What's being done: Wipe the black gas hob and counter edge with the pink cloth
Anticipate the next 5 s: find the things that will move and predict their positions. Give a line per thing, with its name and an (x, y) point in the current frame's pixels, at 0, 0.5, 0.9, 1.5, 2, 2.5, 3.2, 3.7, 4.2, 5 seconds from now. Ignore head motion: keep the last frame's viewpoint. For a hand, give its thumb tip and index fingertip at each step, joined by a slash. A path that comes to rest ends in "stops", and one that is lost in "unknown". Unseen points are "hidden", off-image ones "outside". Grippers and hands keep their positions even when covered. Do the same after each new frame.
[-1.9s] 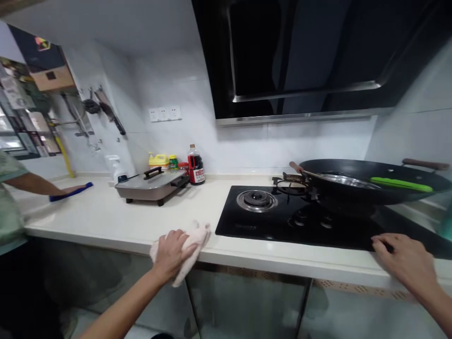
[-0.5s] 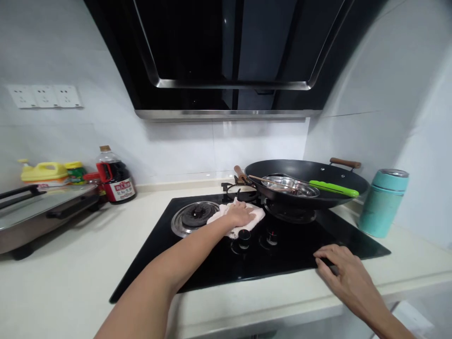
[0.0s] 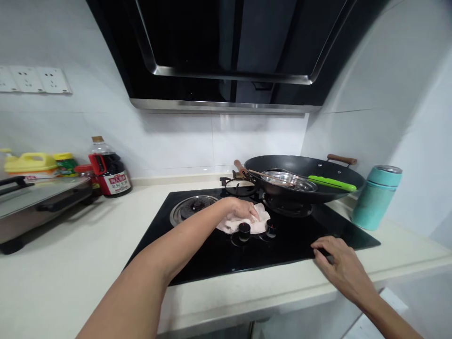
pink cloth: (244, 218) (254, 223) (239, 207) (220, 227) (256, 269) (289, 253) (322, 236) (288, 224) (261, 213) (241, 203)
left hand: (254, 224)/(258, 224) (261, 244)/(260, 238) (252, 217)/(246, 208) (235, 235)/(237, 228) (285, 293)/(278, 274) (328, 295)/(318, 252) (101, 317)/(112, 289) (103, 324)/(113, 292) (102, 325)/(114, 292) (103, 325)/(114, 298)
right hand: (317, 252)/(312, 249) (317, 252)/(312, 249) (319, 251)/(312, 249) (319, 251)/(313, 250) (314, 252)/(311, 250) (312, 245)/(301, 240) (295, 230)/(293, 230) (262, 214)/(257, 212) (244, 210)/(239, 208) (242, 210)/(247, 206)

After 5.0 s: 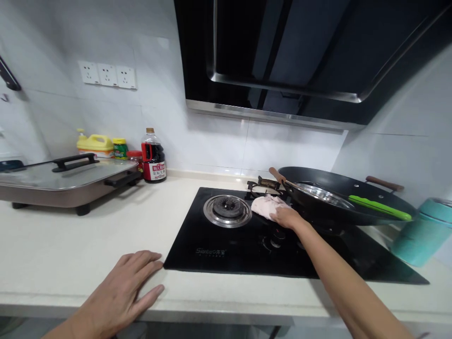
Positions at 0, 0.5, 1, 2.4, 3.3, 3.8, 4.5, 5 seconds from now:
pink cloth: (269, 207) (271, 221) (264, 214) (277, 218) (292, 244) (344, 268) (339, 252) (281, 216)
right hand: (271, 214)/(274, 212) (268, 225)/(275, 227) (265, 212)/(268, 213) (282, 215)/(287, 212) (296, 247)/(298, 251) (363, 282)/(361, 277) (323, 237)/(316, 234) (283, 223)/(276, 216)

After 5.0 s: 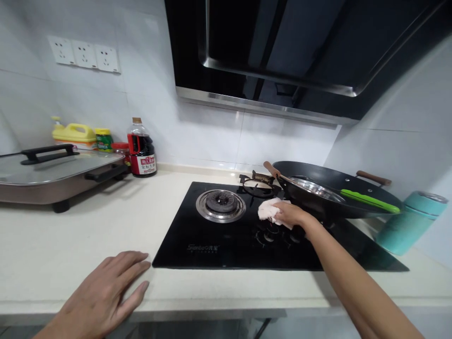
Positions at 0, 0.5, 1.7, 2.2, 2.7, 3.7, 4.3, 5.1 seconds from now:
pink cloth: (274, 211) (248, 216) (285, 257) (328, 238) (306, 224) (286, 223) (279, 218) (299, 249)
right hand: (276, 218)/(270, 211) (246, 235)/(238, 217) (284, 269)/(288, 258) (323, 238)/(325, 226) (286, 214)/(290, 215) (283, 236)/(281, 240) (278, 238)/(280, 238) (304, 262)/(305, 259)

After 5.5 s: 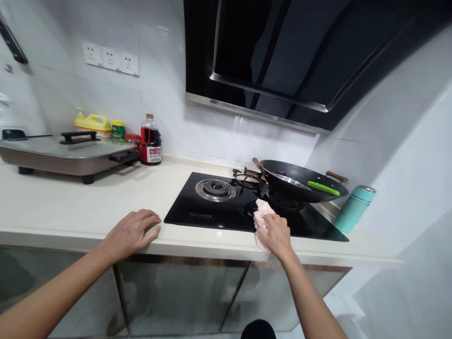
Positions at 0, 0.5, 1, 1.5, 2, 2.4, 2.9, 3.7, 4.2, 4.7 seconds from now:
pink cloth: (265, 223) (245, 234) (291, 215) (311, 227) (319, 233) (265, 231) (223, 220) (227, 207) (267, 201) (256, 199)
left hand: (159, 228)/(161, 225) (158, 228)/(160, 223) (159, 227)/(161, 224) (158, 228)/(159, 223) (161, 228)/(162, 223) (161, 228)/(161, 227) (164, 224)/(166, 219) (231, 209)/(231, 201) (274, 198)/(272, 196) (262, 205)/(262, 199)
right hand: (259, 227)/(261, 221) (246, 235)/(242, 226) (293, 213)/(287, 207) (308, 218)/(302, 216) (307, 227)/(309, 229) (250, 224)/(259, 224) (211, 214)/(213, 215) (304, 229)/(302, 231) (306, 228)/(304, 233) (308, 229)/(306, 234)

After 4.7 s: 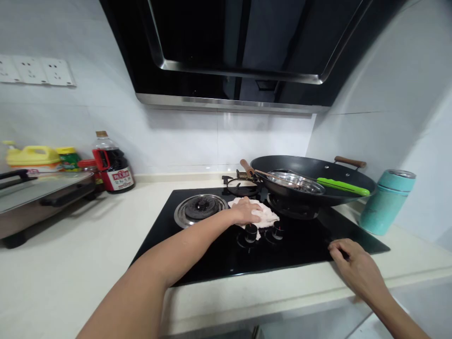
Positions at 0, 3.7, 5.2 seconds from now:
pink cloth: (254, 214) outside (138, 319)
left hand: (263, 222)/(263, 212) outside (108, 280)/(111, 273)
right hand: (331, 248)/(329, 253) (325, 248)/(326, 252) outside/(125, 325)

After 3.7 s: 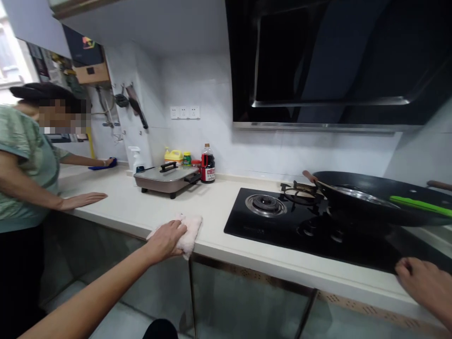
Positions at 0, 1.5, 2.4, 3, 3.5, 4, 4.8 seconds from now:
pink cloth: (181, 234) (236, 244) (413, 291) (247, 250) (391, 282) (440, 268) (350, 233)
left hand: (181, 250)/(186, 235) (220, 220)/(217, 219) (227, 220)/(222, 225) (221, 220)/(218, 223) (222, 219)/(219, 224) (225, 222)/(221, 227) (226, 223)/(221, 228)
right hand: (399, 266)/(401, 271) (232, 269)/(232, 242) (421, 315)/(402, 281) (247, 267)/(248, 248) (398, 288)/(391, 273) (426, 249)/(444, 251) (344, 223)/(343, 224)

